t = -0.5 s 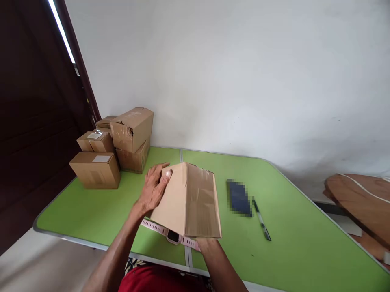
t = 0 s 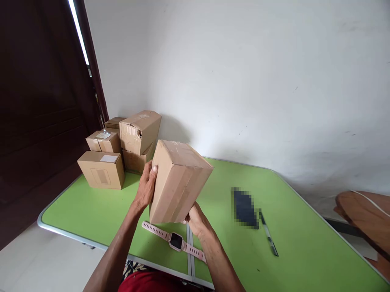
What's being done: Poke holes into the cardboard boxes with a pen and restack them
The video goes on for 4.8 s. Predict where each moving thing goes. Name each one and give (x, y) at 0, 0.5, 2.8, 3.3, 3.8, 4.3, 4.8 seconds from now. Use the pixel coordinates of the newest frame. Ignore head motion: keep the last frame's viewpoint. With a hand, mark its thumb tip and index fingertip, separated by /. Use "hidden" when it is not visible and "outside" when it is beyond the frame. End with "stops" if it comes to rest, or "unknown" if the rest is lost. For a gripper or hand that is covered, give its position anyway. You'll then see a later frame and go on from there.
cardboard box with punctured corner: (179, 182) (157, 179) (202, 221) (182, 200) (181, 195) (179, 189) (184, 187)
left hand: (156, 167)/(159, 161) (141, 182)/(147, 168) (204, 283)/(195, 216) (170, 186)/(151, 156) (169, 182)/(152, 150) (178, 175)/(175, 166) (183, 172)/(179, 168)

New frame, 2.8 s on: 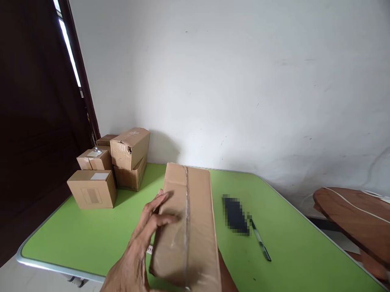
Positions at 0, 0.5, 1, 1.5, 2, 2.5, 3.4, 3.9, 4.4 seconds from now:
cardboard box with punctured corner: (186, 227) (171, 210) (170, 206) (170, 201) (174, 198) (173, 203) (172, 202) (172, 201) (170, 198)
black and clear pen: (260, 238) (260, 238) (260, 238) (260, 238) (260, 238) (260, 238) (260, 238) (310, 225) (205, 182)
left hand: (189, 287)/(180, 223) (157, 197)/(141, 170) (157, 194)/(142, 164) (167, 187)/(165, 178) (173, 184)/(169, 180) (171, 197)/(164, 171) (173, 198)/(168, 172) (173, 197)/(169, 170) (170, 192)/(166, 168)

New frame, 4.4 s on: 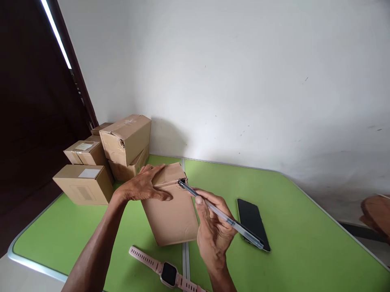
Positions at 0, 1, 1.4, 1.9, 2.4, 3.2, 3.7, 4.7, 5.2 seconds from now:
cardboard box with punctured corner: (169, 204) (170, 203) (164, 203) (164, 203) (168, 204) (159, 198) (160, 199) (170, 208) (176, 203)
black and clear pen: (221, 214) (229, 207) (292, 243) (292, 267) (298, 265) stops
black smartphone: (253, 223) (253, 223) (253, 223) (253, 223) (249, 218) (189, 217) (191, 216) (251, 223) (250, 219)
left hand: (169, 198)/(166, 165) (169, 196)/(163, 164) (165, 192)/(159, 165) (166, 194)/(159, 166) (167, 196)/(162, 167) (161, 201)/(167, 170) (161, 200)/(167, 167) (166, 207)/(164, 168) (178, 208)/(159, 170)
right hand: (195, 199)/(194, 193) (204, 196)/(203, 192) (308, 244)/(279, 226) (283, 247)/(274, 232) (244, 218)/(248, 222) (211, 212)/(171, 209) (210, 210)/(173, 210) (251, 219)/(254, 229) (205, 221)/(223, 200)

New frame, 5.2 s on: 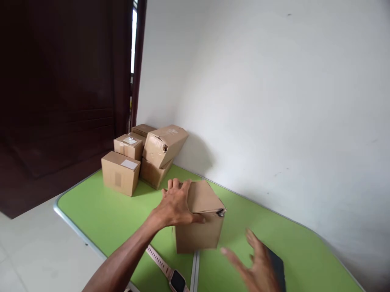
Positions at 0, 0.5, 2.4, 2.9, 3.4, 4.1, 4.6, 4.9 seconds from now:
cardboard box with punctured corner: (198, 217) (190, 206) (99, 192) (98, 188) stops
long cardboard box with torn corner: (165, 145) (165, 145) (165, 145) (165, 145) (165, 145) (169, 142) (181, 156) (198, 195)
left hand: (206, 222)/(189, 180) (173, 182)/(169, 176) (82, 202)/(86, 198) unknown
right hand: (221, 245)/(242, 232) (186, 223)/(201, 208) unknown

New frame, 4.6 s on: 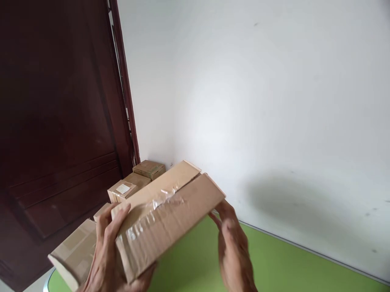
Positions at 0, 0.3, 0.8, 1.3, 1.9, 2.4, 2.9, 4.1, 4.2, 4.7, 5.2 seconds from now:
long cardboard box with torn corner: (168, 217) outside outside outside outside outside outside outside outside outside outside

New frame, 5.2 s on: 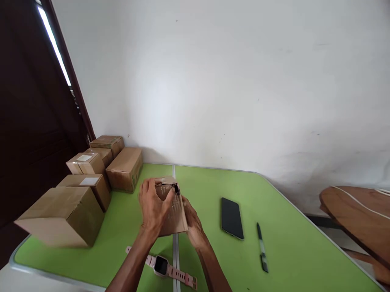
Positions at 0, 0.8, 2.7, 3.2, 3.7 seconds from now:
long cardboard box with torn corner: (168, 206) (165, 205) (158, 197) (161, 199) (161, 199)
black and clear pen: (262, 247) (262, 247) (262, 205) (204, 200) (204, 199)
left hand: (169, 190)/(162, 185) (166, 231)/(165, 183) (152, 222)/(154, 179) (153, 226)/(159, 184) (153, 225)/(159, 183)

